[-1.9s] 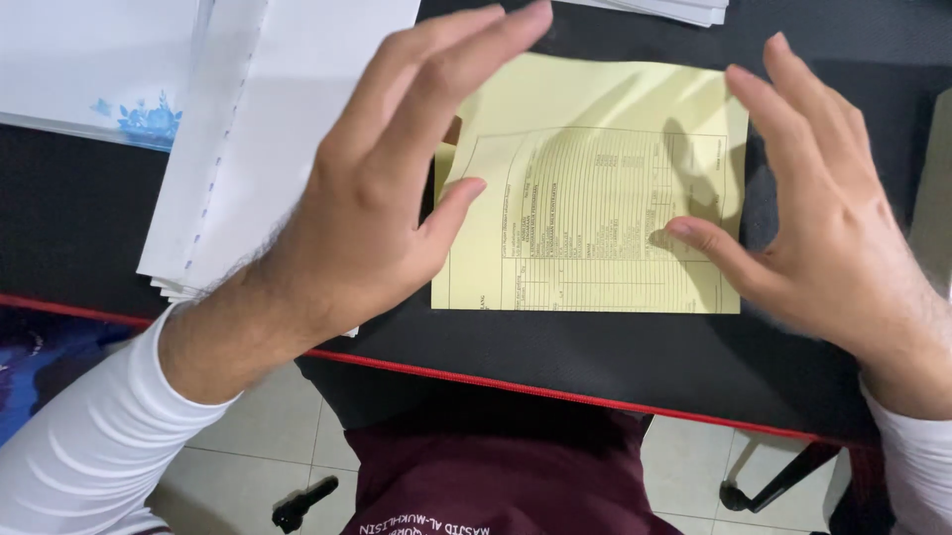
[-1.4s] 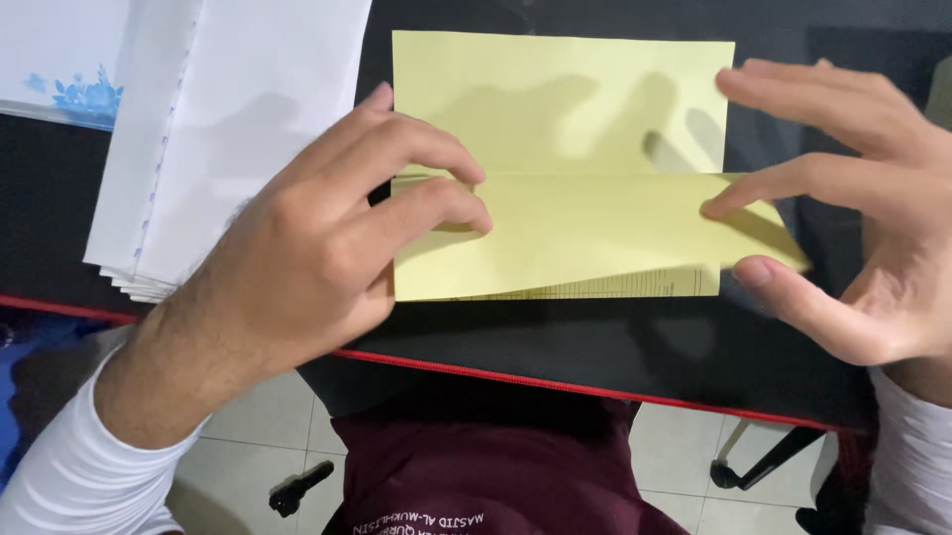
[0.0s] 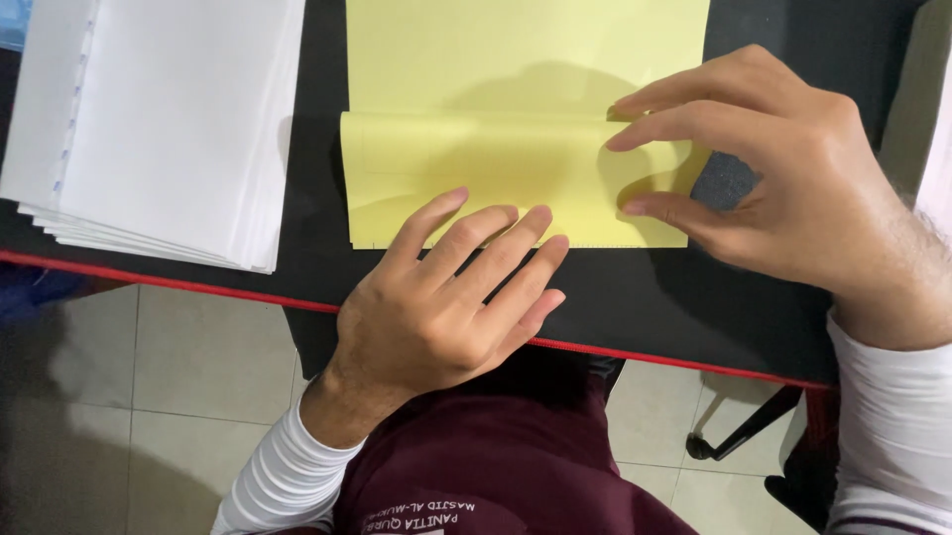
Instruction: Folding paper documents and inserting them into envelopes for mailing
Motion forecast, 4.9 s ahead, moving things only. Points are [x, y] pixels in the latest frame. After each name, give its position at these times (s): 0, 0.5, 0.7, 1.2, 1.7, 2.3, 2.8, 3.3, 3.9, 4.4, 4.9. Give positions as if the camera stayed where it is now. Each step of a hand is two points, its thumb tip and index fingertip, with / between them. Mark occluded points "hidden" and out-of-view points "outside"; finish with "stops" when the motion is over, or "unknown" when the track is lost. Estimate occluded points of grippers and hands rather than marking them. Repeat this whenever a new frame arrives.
left hand: [562, 281]/[554, 246] [565, 280]/[555, 244] [563, 281]/[554, 243] [547, 287]/[537, 246] [546, 288]/[538, 246] [541, 293]/[536, 253] [548, 286]/[547, 247] [551, 285]/[550, 238] [551, 286]/[549, 240] [546, 290]/[536, 243] [540, 293]/[523, 236]
right hand: [616, 195]/[618, 144] [617, 194]/[618, 142] [614, 188]/[614, 137] [625, 198]/[623, 130] [622, 199]/[622, 135] [622, 201]/[620, 131] [616, 194]/[617, 135] [619, 194]/[614, 134] [620, 192]/[610, 136] [610, 210]/[597, 199] [558, 258]/[554, 242]

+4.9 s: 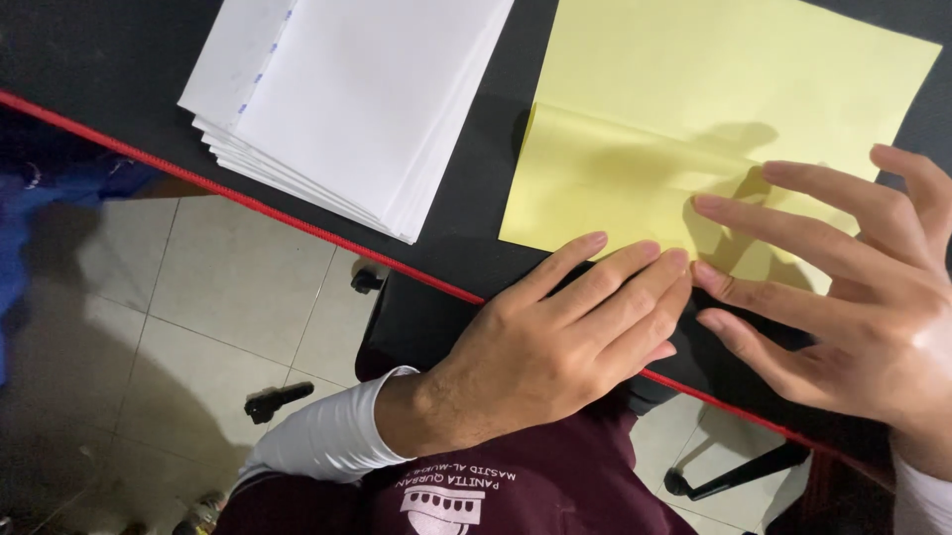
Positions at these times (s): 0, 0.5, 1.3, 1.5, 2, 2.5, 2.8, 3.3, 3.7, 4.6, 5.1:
yellow paper form: [707, 146] [720, 148] [724, 164] [714, 162] [709, 164] [706, 168] [699, 166] [712, 166] [721, 170] [693, 164] [704, 164]
left hand: [681, 335]/[683, 275] [571, 256]/[594, 258] [491, 187]/[551, 203] [499, 190]/[553, 188] [508, 207]/[559, 195] [480, 200]/[558, 202] [486, 202]/[553, 201] [485, 224]/[562, 192] [493, 224]/[541, 170] [523, 221]/[536, 167] [497, 224]/[556, 133]
right hand: [700, 302]/[697, 285] [700, 291]/[719, 303] [677, 270]/[683, 263] [647, 269]/[667, 245] [672, 296]/[660, 163] [743, 330]/[786, 130] [754, 322]/[761, 138] [759, 276]/[591, 181] [764, 256]/[588, 188] [819, 328]/[804, 230] [630, 284]/[631, 139]

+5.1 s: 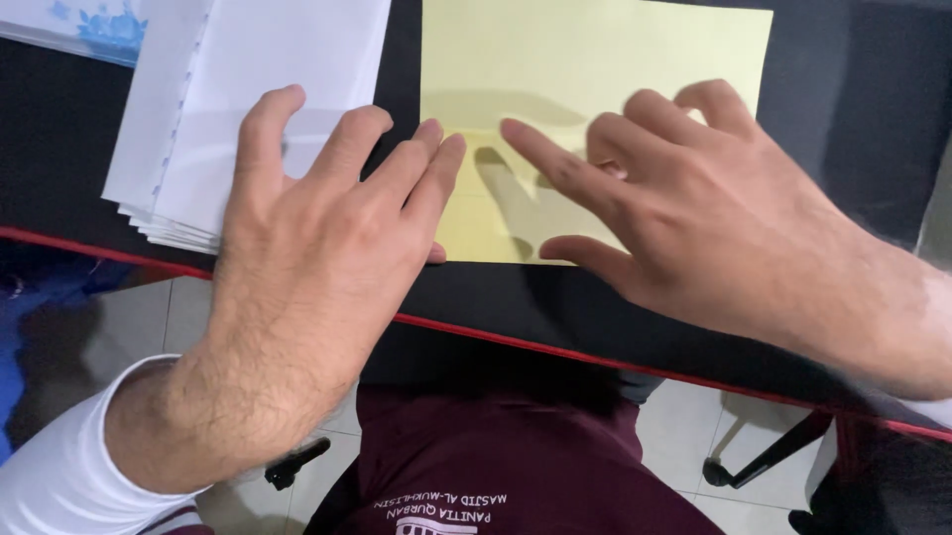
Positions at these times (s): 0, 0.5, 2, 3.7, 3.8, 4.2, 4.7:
yellow paper form: [589, 134] [592, 133] [597, 145] [737, 80] [670, 121] [616, 159] [617, 119]
left hand: [421, 228]/[446, 133] [423, 229]/[447, 131] [440, 250]/[457, 130] [514, 106]/[491, 110] [506, 179]/[500, 203] [485, 232]/[504, 219] [636, 231]/[668, 137]
right hand: [559, 260]/[520, 126] [588, 255]/[566, 142] [707, 282]/[725, 158] unknown

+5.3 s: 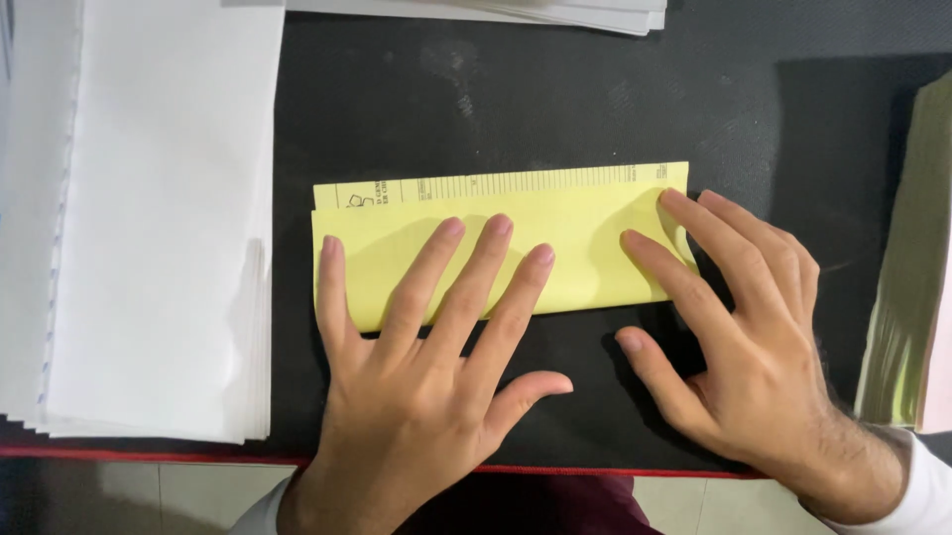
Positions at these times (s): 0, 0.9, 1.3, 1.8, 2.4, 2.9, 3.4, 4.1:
yellow paper form: [503, 250] [498, 248] [504, 248] [502, 249] [525, 237] [517, 238] [509, 247] [500, 263]
left hand: [580, 373]/[547, 252] [585, 362]/[518, 226] [585, 361]/[513, 223] [576, 361]/[501, 221] [583, 355]/[476, 226] [563, 339]/[463, 222] [539, 333]/[472, 240] [277, 287]/[415, 262]
right hand: [623, 328]/[632, 244] [599, 344]/[636, 232] [597, 342]/[641, 226] [604, 340]/[645, 225] [609, 319]/[652, 220] [610, 327]/[657, 220] [605, 334]/[651, 227] [550, 345]/[643, 250]

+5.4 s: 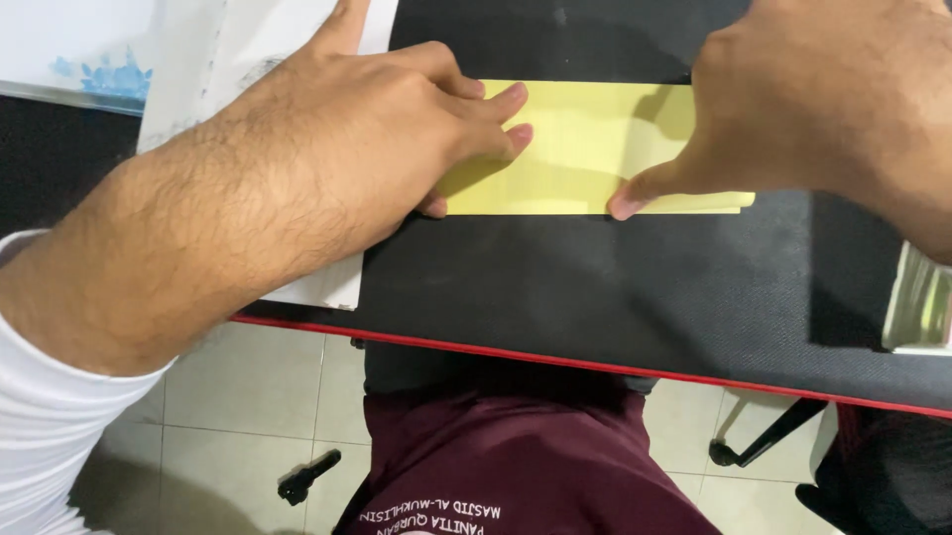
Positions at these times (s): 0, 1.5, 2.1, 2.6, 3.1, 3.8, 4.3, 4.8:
yellow paper form: [589, 149] [587, 148] [584, 141] [590, 131] [627, 247] [572, 265] [553, 273] [521, 182]
left hand: [475, 186]/[532, 127] [467, 134]/[472, 168] [449, 152]/[452, 209] [538, 125]/[531, 154] [571, 243]/[584, 198] [473, 228]/[490, 260] [380, 249]/[371, 272] [207, 212]/[199, 228]
right hand: [607, 219]/[778, 161] [586, 241]/[606, 177] [599, 195]/[617, 164] [654, 158]/[634, 162] [659, 220]/[669, 235] [601, 244]/[603, 261] [750, 252]/[767, 248] [820, 192]/[825, 137]

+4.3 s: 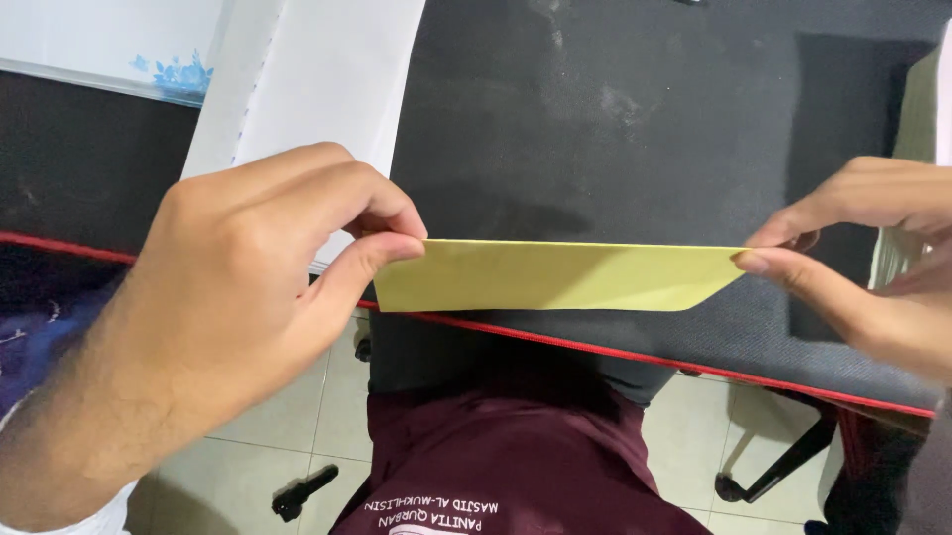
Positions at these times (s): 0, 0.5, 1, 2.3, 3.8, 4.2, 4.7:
yellow paper form: [558, 276] [505, 188] [638, 371] [748, 132] stops
white envelope: [305, 82] [305, 82] [305, 82] [700, 131] [628, 226] [636, 230] [637, 235]
left hand: [405, 229]/[398, 246] [262, 190]/[256, 201] [542, 290]/[532, 293] [669, 123]/[666, 127] [606, 201]/[655, 117] [630, 156]/[670, 101] [665, 112]/[672, 115]
right hand: [738, 254]/[754, 251] [805, 206]/[808, 156] [678, 324]/[647, 267] outside/[822, 56] [731, 185]/[696, 199] [738, 178]/[698, 196] [751, 178]/[705, 207]

